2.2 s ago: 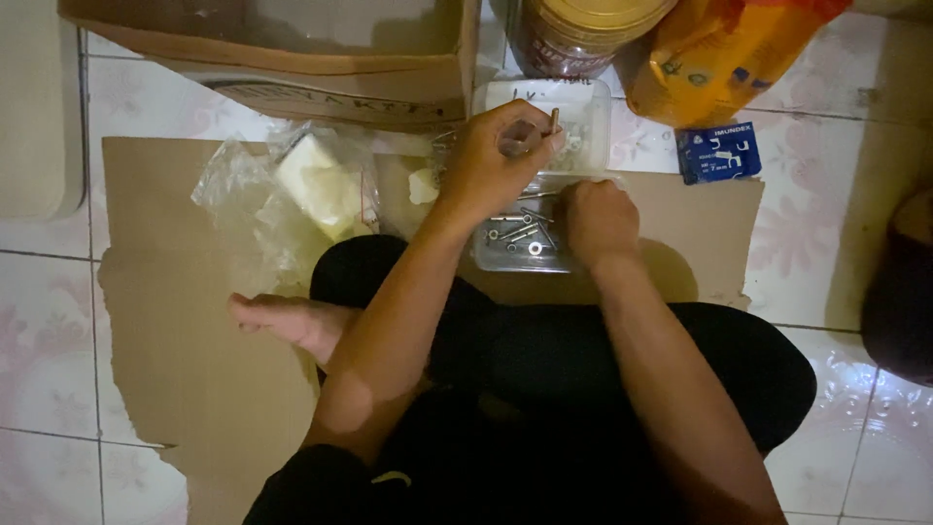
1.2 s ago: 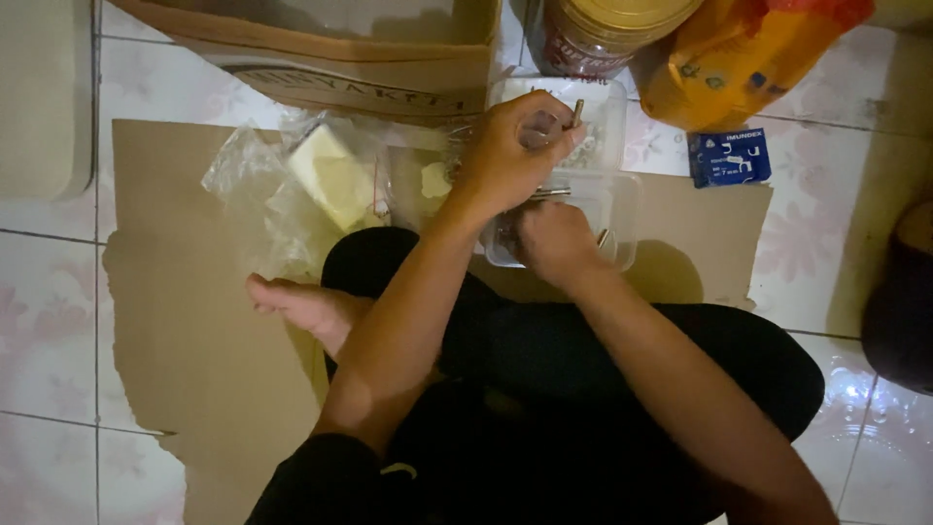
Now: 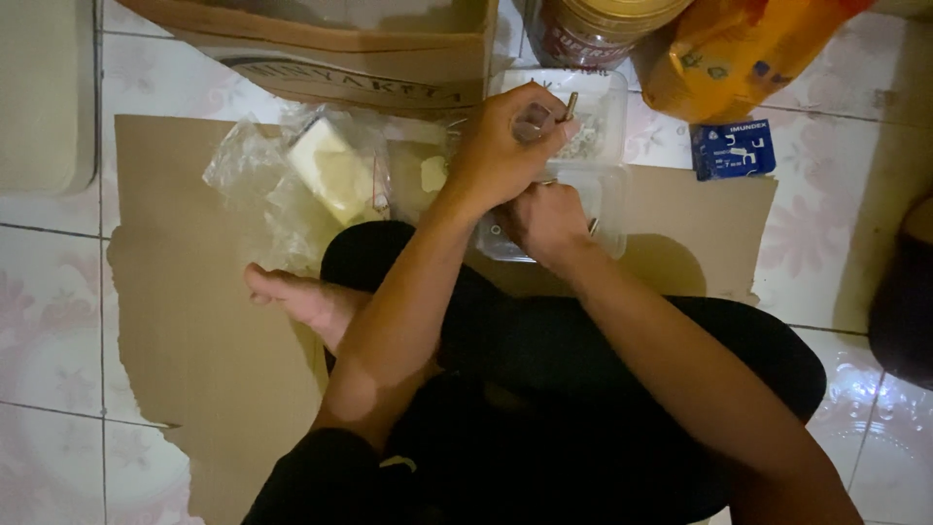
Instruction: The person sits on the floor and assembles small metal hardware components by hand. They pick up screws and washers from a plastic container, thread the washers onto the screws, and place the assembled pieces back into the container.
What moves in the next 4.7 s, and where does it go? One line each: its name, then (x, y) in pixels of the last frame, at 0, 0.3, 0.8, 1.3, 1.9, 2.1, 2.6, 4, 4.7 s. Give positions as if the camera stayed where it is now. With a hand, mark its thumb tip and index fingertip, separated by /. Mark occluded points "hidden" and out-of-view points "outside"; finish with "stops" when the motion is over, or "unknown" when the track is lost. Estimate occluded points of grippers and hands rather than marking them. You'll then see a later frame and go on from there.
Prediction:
small clear plastic bag: (532, 124) (532, 123) (539, 129) (536, 128) (549, 131) (549, 136) (556, 148) (551, 140) (544, 139)
long metal screw: (570, 106) (569, 106) (576, 116) (575, 118) (586, 125) (591, 124) (602, 141) (597, 139) (586, 128)
long metal screw: hidden hidden hidden hidden (623, 142) (637, 119) (645, 106) (615, 135) hidden
left hand: (573, 126)/(568, 123) (569, 124)/(566, 121) (573, 134)/(570, 127) (572, 136)/(567, 132) (581, 148)/(579, 125) (586, 151)/(584, 130) (593, 159)/(596, 137) (597, 153)/(596, 115) (592, 152)/(585, 126)
right hand: (509, 208)/(520, 217) (521, 207)/(526, 219) (581, 200)/(576, 201) (594, 206)/(591, 194) (618, 145)/(621, 121) (648, 112)/(667, 78) (646, 115)/(674, 68) (593, 154)/(614, 112) (579, 204)/(579, 202)

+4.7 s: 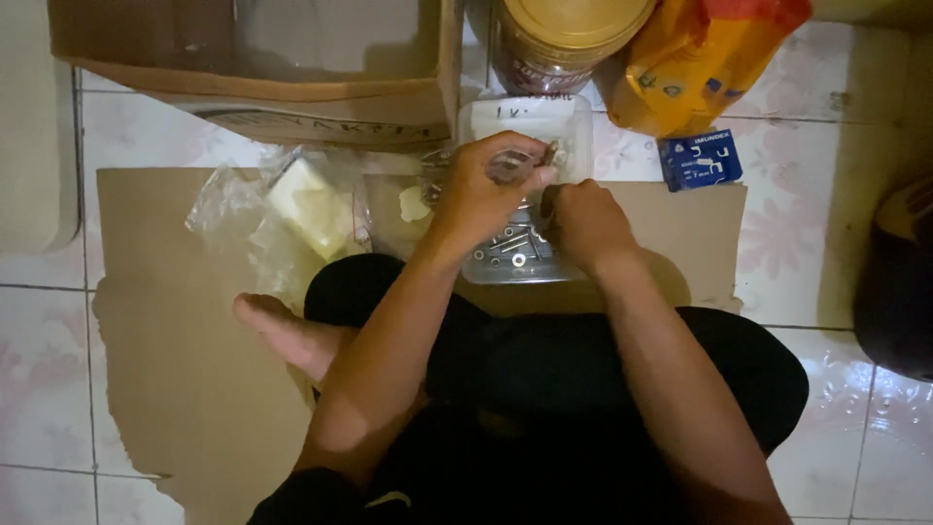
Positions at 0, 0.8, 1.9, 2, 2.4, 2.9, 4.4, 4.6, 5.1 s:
small clear plastic bag: (510, 168) (511, 171) (481, 149) (475, 143) (474, 146) (464, 139) (498, 157) stops
long metal screw: (550, 155) (549, 160) (520, 132) (515, 126) (516, 128) (508, 121) (541, 146) stops
small metal washer: hidden (586, 158) (525, 127) (520, 121) (521, 123) (513, 116) (547, 142) stops
left hand: (557, 177)/(549, 153) (550, 180)/(545, 155) (528, 155)/(518, 126) (521, 144)/(513, 119) (521, 148)/(513, 125) (508, 138)/(503, 125) (530, 164)/(536, 144) stops
right hand: (554, 224)/(555, 222) (594, 164)/(596, 158) (532, 230)/(526, 223) (518, 238)/(516, 230) (511, 248)/(521, 237) (512, 221)/(532, 225) (552, 213)/(541, 205) (535, 218)/(552, 228) (536, 252)/(533, 241)

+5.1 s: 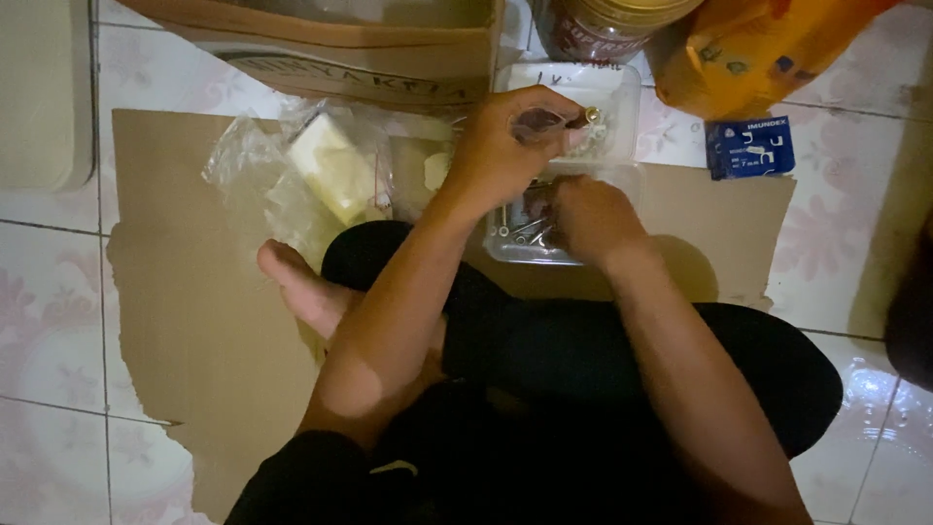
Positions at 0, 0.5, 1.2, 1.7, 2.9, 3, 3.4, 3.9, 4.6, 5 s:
small clear plastic bag: (536, 125) (537, 126) (535, 122) (534, 118) (552, 136) (551, 136) (560, 144) (561, 141) (560, 139) (553, 138)
long metal screw: (583, 118) (584, 118) (582, 115) (582, 112) (603, 120) (604, 120) (604, 137) (597, 133) (609, 118) (605, 120)
small metal washer: (590, 114) (591, 114) (589, 111) (589, 108) (607, 120) (608, 119) hidden hidden (615, 110) (608, 118)
left hand: (577, 137)/(578, 116) (578, 136)/(578, 118) (579, 128)/(579, 114) (568, 127)/(578, 110) (588, 155)/(593, 119) (589, 156)/(589, 117) (603, 162)/(605, 133) (594, 156)/(591, 109) (603, 147)/(601, 123) (597, 138)/(600, 117)
right hand: (562, 232)/(560, 220) (561, 204)/(566, 214) (572, 197)/(585, 201) (563, 197)/(573, 192) (593, 128)/(618, 93) (594, 123)/(630, 88) (613, 124)/(639, 127) (607, 123)/(615, 105) (615, 117)/(628, 110) (593, 128)/(616, 99)

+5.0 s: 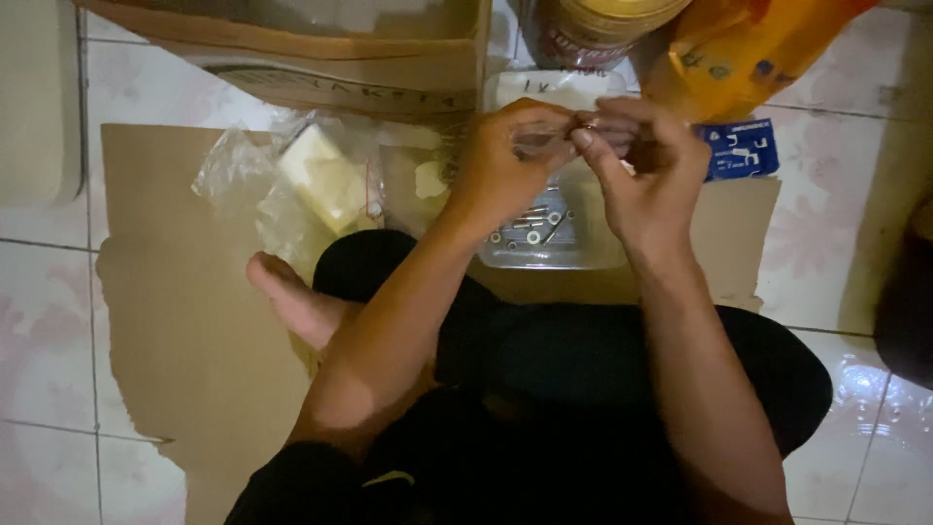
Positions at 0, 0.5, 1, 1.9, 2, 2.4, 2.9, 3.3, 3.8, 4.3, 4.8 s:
small clear plastic bag: (538, 144) (539, 143) (540, 144) (557, 154) (560, 157) (567, 158) (570, 158) stops
long metal screw: (588, 125) (583, 124) (597, 121) (591, 125) (594, 125) (601, 133) (632, 137) (606, 159) (583, 161) (585, 154) hidden
small metal washer: (590, 124) (595, 121) (600, 119) (594, 122) (597, 122) (603, 132) (646, 134) (612, 159) (579, 162) (585, 152) hidden
left hand: (581, 144)/(582, 122) (582, 146)/(579, 121) (582, 149)/(585, 122) (558, 173)/(591, 95) (559, 173)/(588, 92) (568, 174)/(597, 93) (585, 171)/(600, 114) (592, 186)/(594, 141) (589, 185)/(603, 147) (595, 184)/(607, 144) (607, 174)/(606, 149)
right hand: (576, 134)/(597, 105) (602, 116)/(596, 116) (577, 137)/(594, 110) (585, 140)/(609, 109) (590, 148)/(610, 109) (590, 145)/(614, 105) (601, 146)/(655, 97) (584, 176)/(632, 111) (574, 184)/(607, 115) (587, 162)/(588, 139) (599, 156)/(600, 151)

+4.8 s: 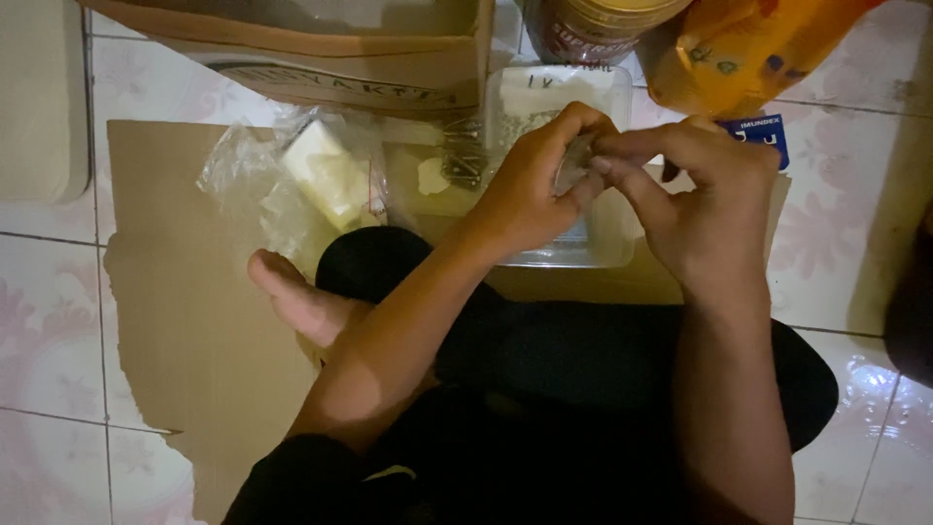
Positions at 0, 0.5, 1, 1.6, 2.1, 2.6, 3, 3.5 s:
small clear plastic bag: (574, 162) (562, 140) (534, 115) (534, 122) (568, 154) (566, 159) (543, 132) (534, 133)
metal screw: hidden hidden hidden hidden (622, 136) (591, 159) hidden hidden
left hand: (609, 173)/(608, 147) (593, 145)/(592, 119) (568, 117)/(560, 96) (565, 123)/(557, 107) (603, 174)/(604, 144) (601, 172)/(604, 149) (579, 133)/(579, 118) (572, 131)/(573, 109)
right hand: (601, 155)/(602, 149) (600, 141)/(603, 143) (553, 210)/(540, 210) (539, 213)/(528, 211) (611, 144)/(633, 125) (591, 153)/(606, 120) (579, 185)/(567, 178) (568, 199)/(558, 189)

